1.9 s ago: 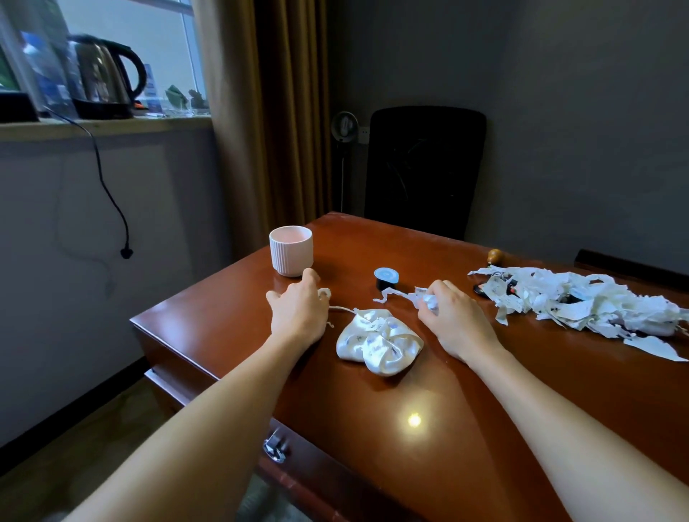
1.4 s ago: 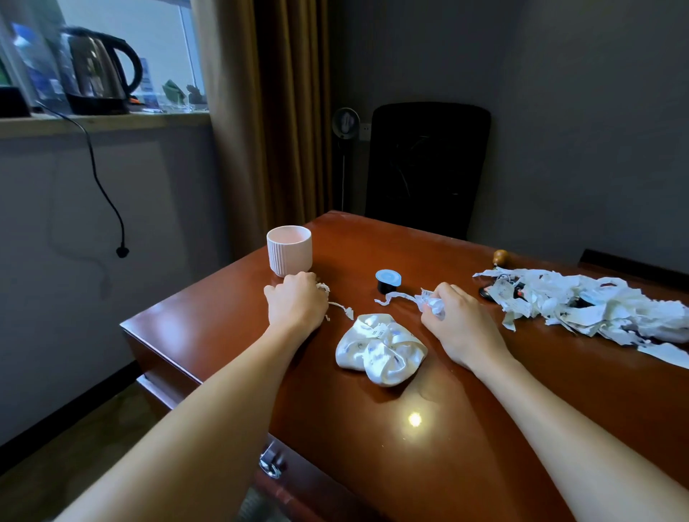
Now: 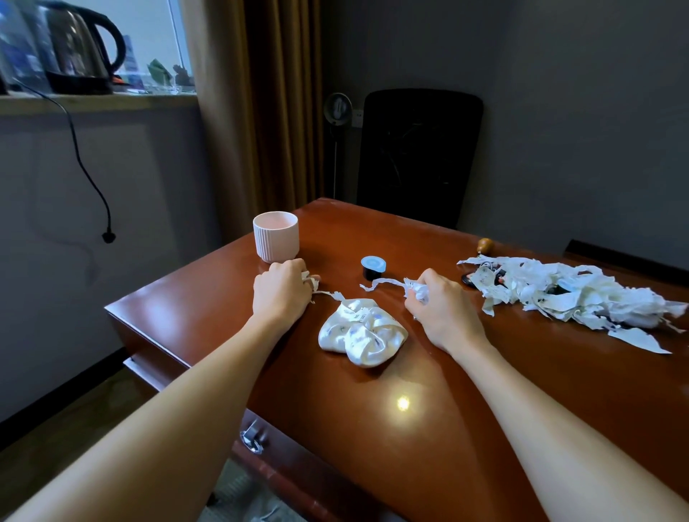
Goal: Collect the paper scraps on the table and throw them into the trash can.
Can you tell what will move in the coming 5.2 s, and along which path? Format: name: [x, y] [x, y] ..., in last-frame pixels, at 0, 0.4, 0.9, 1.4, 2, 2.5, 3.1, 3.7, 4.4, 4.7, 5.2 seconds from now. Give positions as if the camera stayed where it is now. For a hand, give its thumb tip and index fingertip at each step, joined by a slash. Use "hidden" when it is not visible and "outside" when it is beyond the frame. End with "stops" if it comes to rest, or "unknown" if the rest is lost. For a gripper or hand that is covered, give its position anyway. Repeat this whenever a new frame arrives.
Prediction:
small bunch of white paper scraps: [312, 283] [312, 282] [309, 281] [271, 276] [77, 316] outside outside outside outside outside hidden
crumpled bunch of white paper scraps: [415, 290] [415, 289] [424, 296] [378, 282] [157, 317] outside outside outside outside outside hidden
left hand: [310, 277]/[306, 275] [300, 275]/[300, 271] [298, 280]/[298, 273] [263, 276]/[260, 262] [63, 309]/[63, 316] outside outside outside outside outside outside
right hand: [411, 288]/[420, 294] [411, 288]/[420, 293] [416, 293]/[425, 300] [372, 281]/[387, 292] [144, 315]/[161, 317] outside outside outside outside outside outside

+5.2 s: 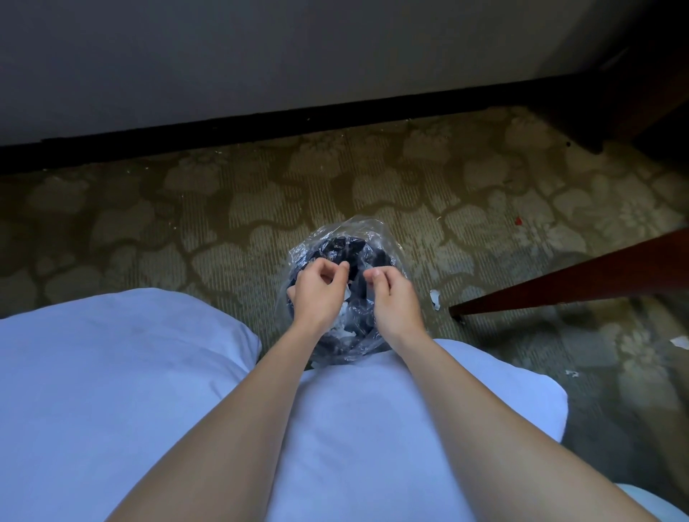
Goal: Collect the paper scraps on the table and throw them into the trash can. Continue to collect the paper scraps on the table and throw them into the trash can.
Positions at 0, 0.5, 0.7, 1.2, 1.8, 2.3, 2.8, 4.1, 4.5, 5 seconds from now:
left hand: [345, 260]/[341, 280] [328, 255]/[337, 284] [336, 262]/[343, 281] [356, 286]/[366, 302] outside unknown
right hand: [381, 271]/[366, 273] [377, 269]/[365, 271] [379, 272]/[367, 272] [434, 305]/[416, 303] outside unknown

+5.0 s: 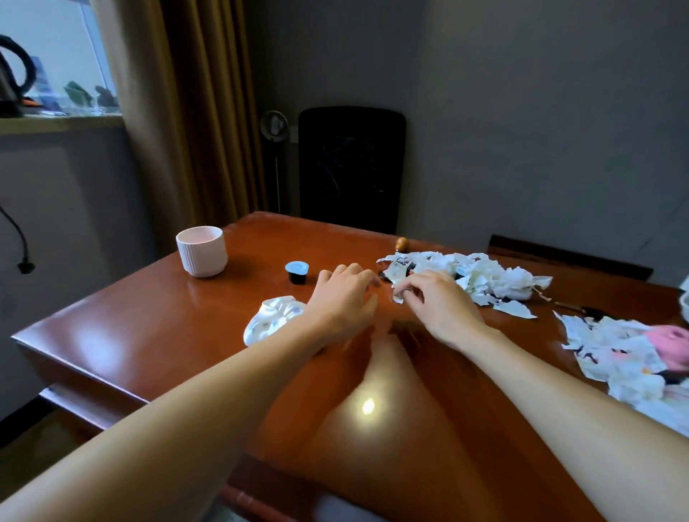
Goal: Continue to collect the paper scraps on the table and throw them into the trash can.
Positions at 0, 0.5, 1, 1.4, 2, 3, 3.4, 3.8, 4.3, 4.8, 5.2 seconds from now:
handful of torn white paper: hidden [416, 282] [426, 281] [428, 298] [436, 296] [435, 295] [435, 297] [434, 298] [428, 301] stops
crumpled handful of torn white paper: [481, 282] [481, 282] [465, 281] [470, 296] [473, 297] [469, 295] [472, 293] [471, 299] [475, 294] [469, 299] [469, 299]
left hand: [374, 288]/[380, 278] [414, 289]/[417, 261] [439, 294]/[439, 270] [433, 308]/[435, 288] [450, 296]/[439, 274] [432, 296]/[432, 283] [435, 299]/[436, 276] [433, 296]/[428, 287] [433, 294]/[427, 286] [433, 297]/[423, 287] [433, 293]/[420, 300]
right hand: [404, 288]/[394, 293] [449, 282]/[452, 253] [457, 294]/[452, 268] [451, 305]/[440, 276] [463, 302]/[466, 289] [467, 302]/[476, 291] [470, 297]/[479, 276] [471, 301]/[478, 293] [468, 299]/[478, 279] [464, 302]/[477, 291] [466, 296]/[478, 297]

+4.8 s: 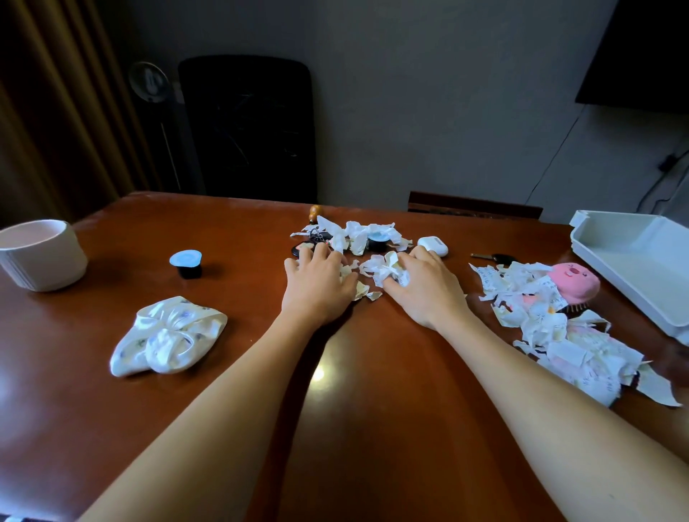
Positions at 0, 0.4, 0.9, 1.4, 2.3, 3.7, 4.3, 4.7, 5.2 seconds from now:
handful of torn white paper: [349, 273] [348, 277] [343, 281] [307, 281] outside outside outside outside outside
crumpled handful of torn white paper: [388, 268] [387, 268] [395, 261] [379, 253] [52, 276] outside outside outside outside
left hand: [352, 269]/[342, 259] [351, 266]/[339, 276] [345, 256]/[326, 278] [310, 252]/[298, 269] outside outside outside outside outside
right hand: [385, 270]/[397, 256] [386, 264]/[399, 262] [395, 265]/[408, 268] [380, 258]/[394, 260] [52, 282]/[93, 283] outside outside outside outside

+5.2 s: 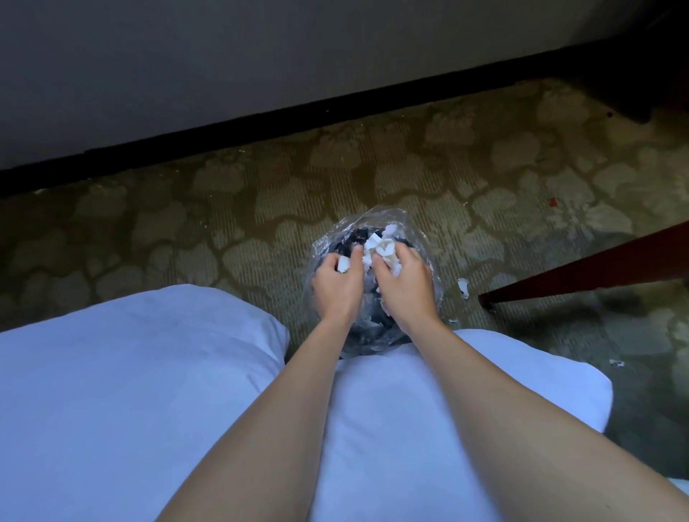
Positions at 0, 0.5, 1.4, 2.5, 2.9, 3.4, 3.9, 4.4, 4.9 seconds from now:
crumpled handful of torn white paper: [382, 250] [376, 269] hidden hidden hidden hidden hidden hidden hidden
left hand: [355, 246]/[352, 275] [351, 254]/[355, 262] [385, 272]/[384, 257] unknown
right hand: [376, 254]/[380, 251] [379, 269]/[382, 248] [462, 291]/[446, 264] unknown

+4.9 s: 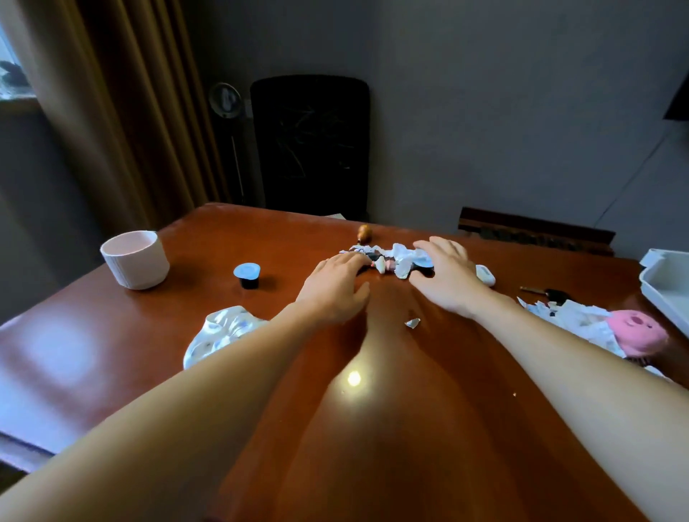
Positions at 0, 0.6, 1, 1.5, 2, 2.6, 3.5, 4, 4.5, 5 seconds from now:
clump of white paper strips: [398, 259] [400, 257] [404, 260] [413, 267] [415, 282] [395, 296] [376, 286] [385, 292] [405, 309] [424, 310]
thin white paper strips: [422, 257] [417, 251] [422, 253] [443, 258] [461, 283] [435, 311] [436, 314] [423, 308] [455, 316] [465, 317]
left hand: [367, 280]/[370, 257] [387, 259]/[394, 247] [400, 260]/[401, 249] [415, 274]/[417, 269] [409, 295]/[409, 292] [391, 310]/[393, 306] [373, 296]/[365, 294] [376, 304]/[379, 288] [403, 319]/[407, 290] [451, 321]/[432, 283]
right hand: [412, 269]/[415, 242] [411, 257]/[404, 251] [416, 245]/[406, 246] [440, 234]/[426, 233] [456, 263]/[441, 258] [442, 286]/[425, 273] [410, 268]/[397, 270] [434, 290]/[417, 291] [490, 312]/[469, 300] [520, 312]/[532, 288]

